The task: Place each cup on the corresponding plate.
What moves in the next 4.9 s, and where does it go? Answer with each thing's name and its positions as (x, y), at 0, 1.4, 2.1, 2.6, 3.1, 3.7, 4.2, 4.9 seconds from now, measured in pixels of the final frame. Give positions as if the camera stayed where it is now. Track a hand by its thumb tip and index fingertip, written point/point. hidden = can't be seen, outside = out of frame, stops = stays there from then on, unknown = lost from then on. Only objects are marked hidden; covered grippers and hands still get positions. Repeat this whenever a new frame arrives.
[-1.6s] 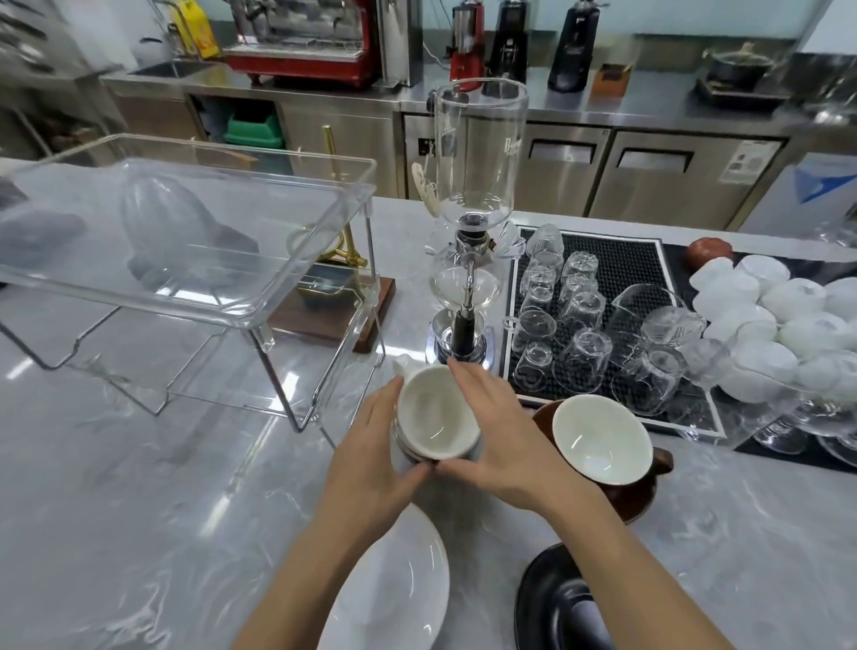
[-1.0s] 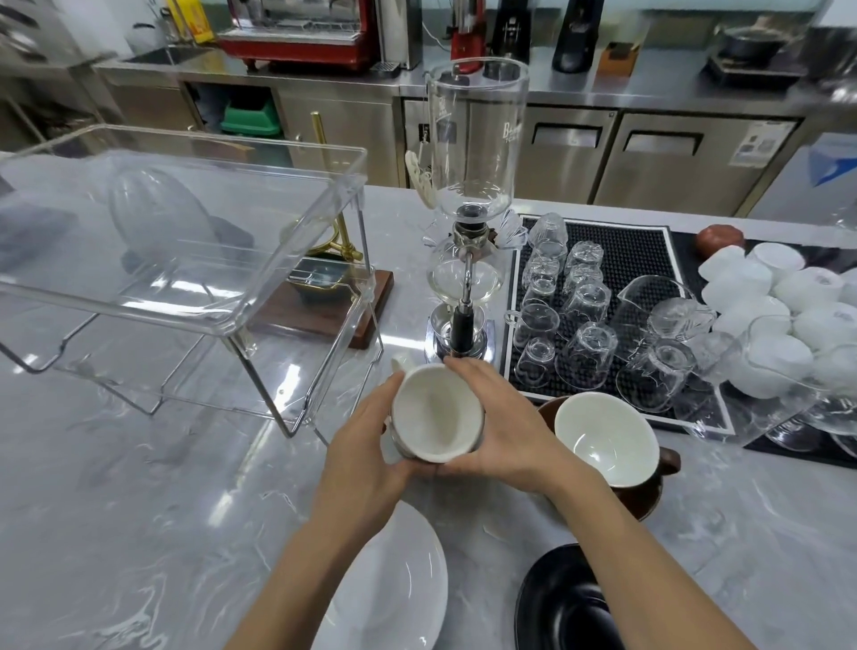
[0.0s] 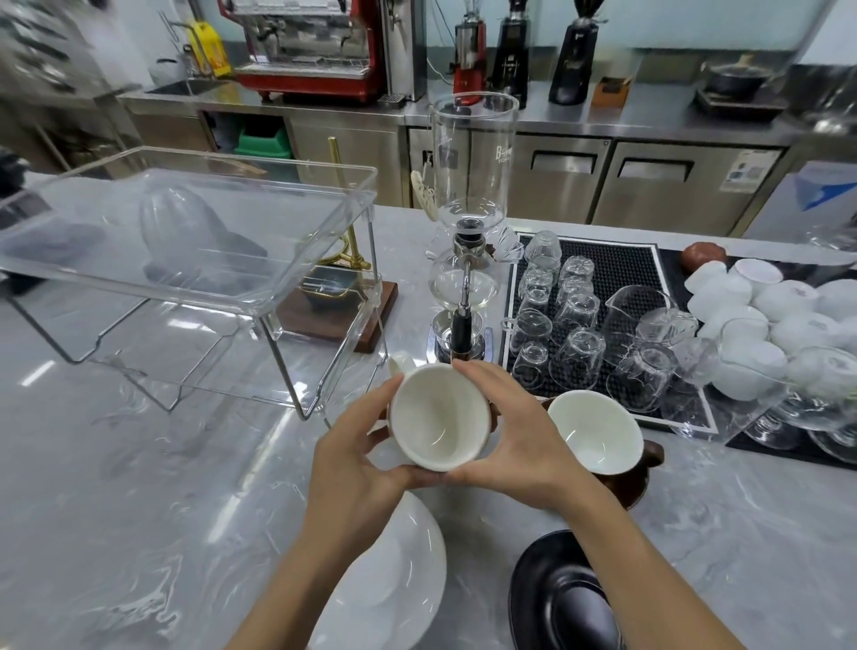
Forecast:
white cup: (438, 417) (359, 530) (350, 558) (358, 557) stops
left hand: (444, 485)/(411, 383) (364, 614)/(330, 499) (299, 548)/(319, 520) (309, 553)/(322, 518) (289, 545)/(320, 529) (226, 514)/(295, 509) (295, 452)/(340, 451) (370, 373)/(385, 380)
right hand: (430, 475)/(450, 361) (374, 599)/(373, 459) (355, 634)/(351, 491) (370, 625)/(368, 488) (369, 633)/(380, 483) (405, 569)/(409, 470) (445, 512)/(451, 437) (439, 459)/(452, 380)

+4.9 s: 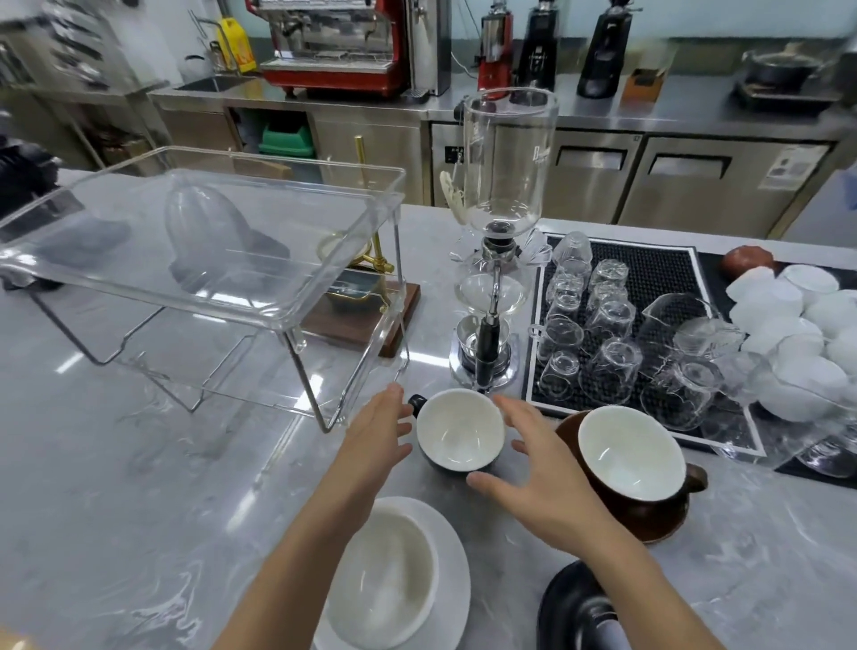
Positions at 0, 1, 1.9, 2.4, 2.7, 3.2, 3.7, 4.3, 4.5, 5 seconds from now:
black cup with white inside: (459, 430) (458, 429) (486, 426) (568, 511) (633, 600) outside outside outside outside outside
left hand: (394, 382)/(409, 389) (400, 368)/(432, 395) (404, 354)/(453, 382) (473, 427)/(524, 449) (566, 537)/(598, 527) (561, 551)/(611, 577) (560, 559)/(614, 584) (573, 567)/(623, 583) (580, 572)/(626, 586) (576, 575)/(624, 586)
right hand: (465, 476)/(480, 393) (442, 480)/(488, 372) (469, 496)/(512, 369) (538, 606)/(609, 440) outside/(677, 527) outside/(696, 594) outside/(679, 584) outside/(693, 597) outside/(695, 596) outside/(690, 594)

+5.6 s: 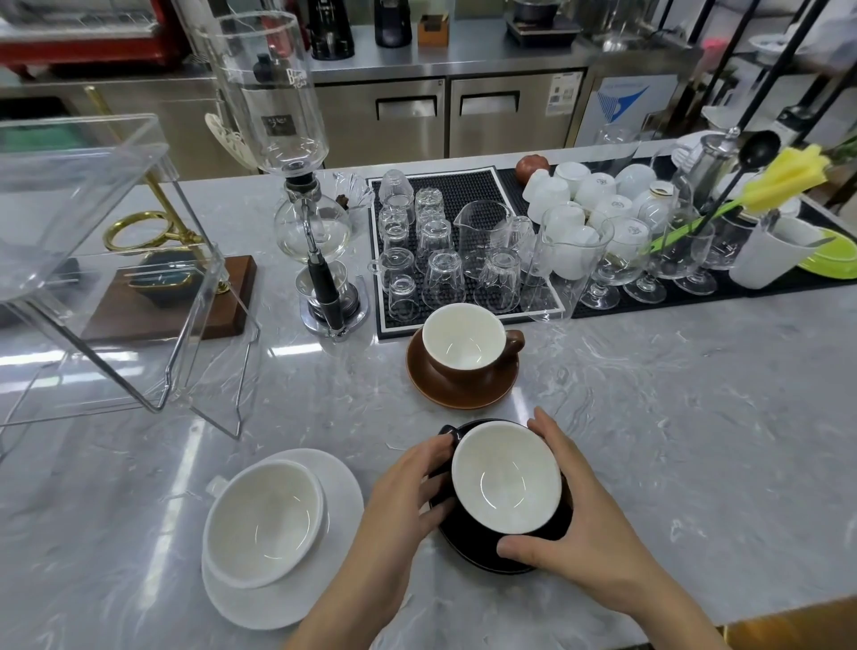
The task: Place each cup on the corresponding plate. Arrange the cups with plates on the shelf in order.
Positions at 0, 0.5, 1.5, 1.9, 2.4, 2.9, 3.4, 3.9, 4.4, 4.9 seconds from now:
black cup with white inside: (505, 477) (506, 477) (506, 477) (506, 478) (507, 473) (461, 426) (279, 365) outside outside outside
black saucer: (498, 531) (498, 531) (502, 531) (502, 531) (503, 522) (457, 460) (262, 369) outside outside outside
left hand: (436, 447)/(466, 439) (423, 487)/(426, 467) (473, 502)/(445, 486) (474, 503)/(447, 485) (469, 503)/(446, 474) (417, 472)/(388, 423) (155, 452)/(113, 337) outside outside outside
right hand: (497, 558)/(530, 413) (566, 466)/(565, 434) (549, 473)/(547, 476) (548, 473)/(549, 476) (552, 469)/(553, 463) (504, 430)/(508, 393) (392, 361)/(357, 293) outside outside outside

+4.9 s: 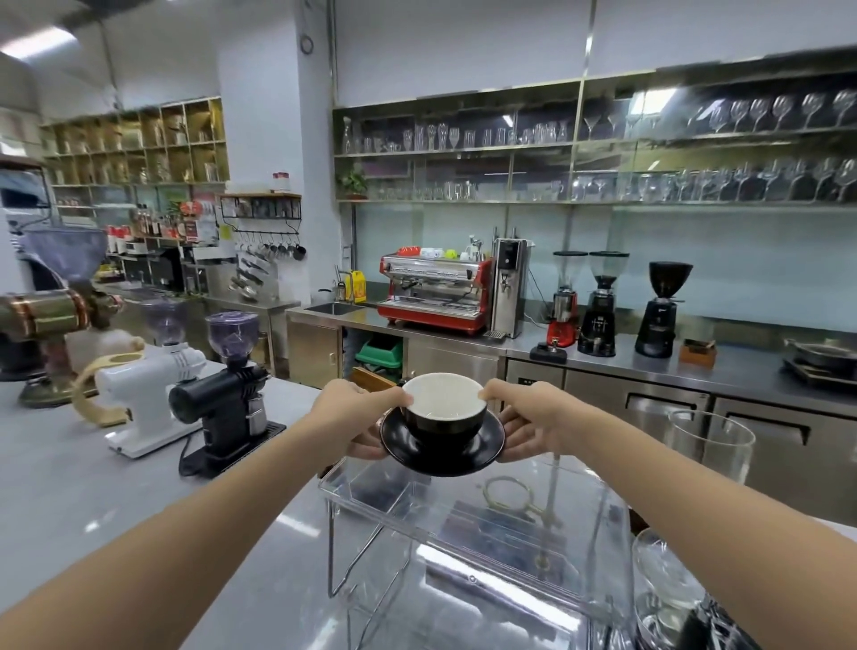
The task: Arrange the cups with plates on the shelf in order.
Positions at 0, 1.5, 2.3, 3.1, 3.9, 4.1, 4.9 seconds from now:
black cup with white inside: (443, 407) (442, 421) (440, 427) stops
left hand: (412, 401)/(387, 414) (411, 402)/(383, 421) (516, 440)/(493, 380) outside/(593, 554) outside outside outside
right hand: (478, 404)/(495, 426) (473, 412)/(496, 423) (535, 431)/(545, 363) outside/(695, 558) outside outside outside

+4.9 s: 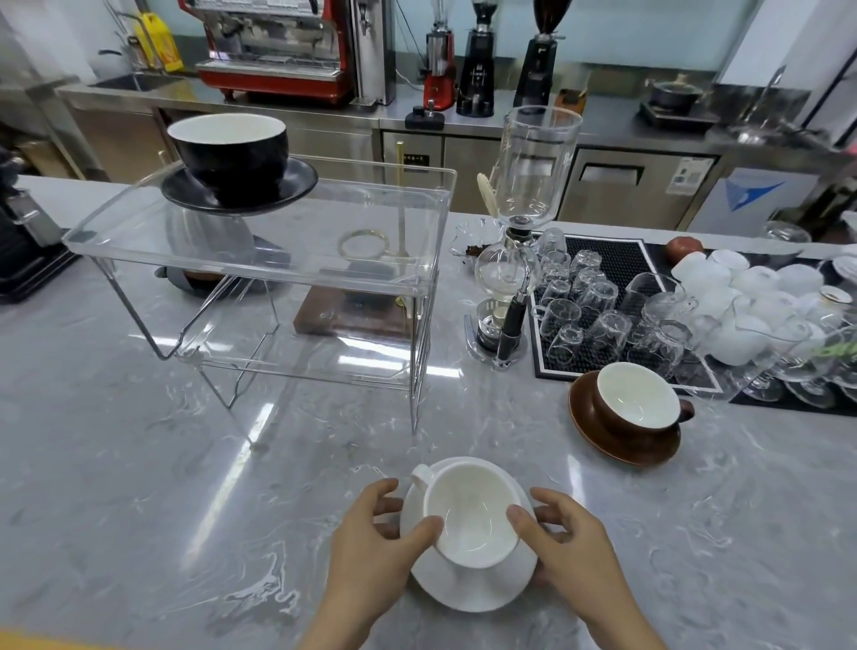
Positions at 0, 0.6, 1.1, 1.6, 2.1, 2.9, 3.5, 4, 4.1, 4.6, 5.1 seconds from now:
white cup: (471, 513) (472, 507) (442, 514) (328, 488) (239, 427) (268, 306) (297, 275) (307, 281) stops
white saucer: (471, 566) (468, 553) (434, 562) (302, 526) (203, 471) (258, 348) (297, 315) (310, 318) (312, 318) (316, 312) (316, 312)
left hand: (447, 526)/(405, 480) (442, 526)/(427, 511) (414, 544)/(399, 511) (305, 518)/(295, 477) (208, 447)/(203, 401) (239, 299)/(229, 305) (272, 271)/(259, 280) (277, 271)/(267, 281) (277, 269)/(270, 281) (257, 281)/(249, 278) (267, 357)/(271, 330)
right hand: (505, 504)/(526, 485) (507, 509)/(513, 514) (476, 519)/(496, 514) (369, 495)/(400, 471) (300, 427)/(321, 406) (311, 288)/(318, 314) (335, 252)/(339, 273) (336, 255)/(353, 278) (341, 255)/(359, 272) (322, 276)/(343, 263) (294, 355)/(325, 303)

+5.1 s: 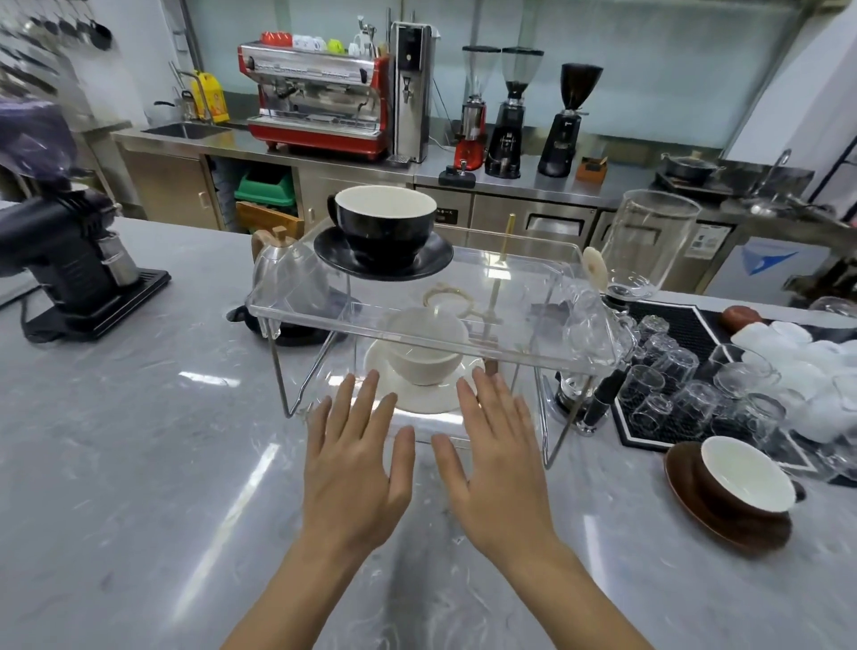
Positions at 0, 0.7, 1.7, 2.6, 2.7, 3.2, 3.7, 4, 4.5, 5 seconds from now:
brown cup with white inside: (745, 478) (745, 478) (745, 478) (745, 478) (745, 478) (745, 478) (738, 479) (734, 480) (736, 485) (751, 430)
brown saucer: (726, 505) (726, 505) (726, 505) (726, 505) (726, 505) (726, 505) (739, 521) (733, 521) (736, 528) (751, 480)
left hand: (404, 431)/(393, 399) (465, 556)/(443, 495) (736, 524)/(703, 473) (730, 469)/(689, 438) (728, 463)/(688, 435) (716, 466)/(669, 439) (721, 466)/(665, 446) (711, 474)/(683, 471) (706, 489)/(681, 487) (707, 440)/(683, 420)
right hand: (436, 431)/(458, 376) (483, 569)/(501, 496) (779, 554)/(785, 492) (798, 487)/(809, 447) (794, 484)/(804, 446) (776, 488)/(789, 463) (774, 492)/(765, 495) (770, 493)/(762, 502) (766, 493)/(775, 505) (789, 440)/(788, 431)

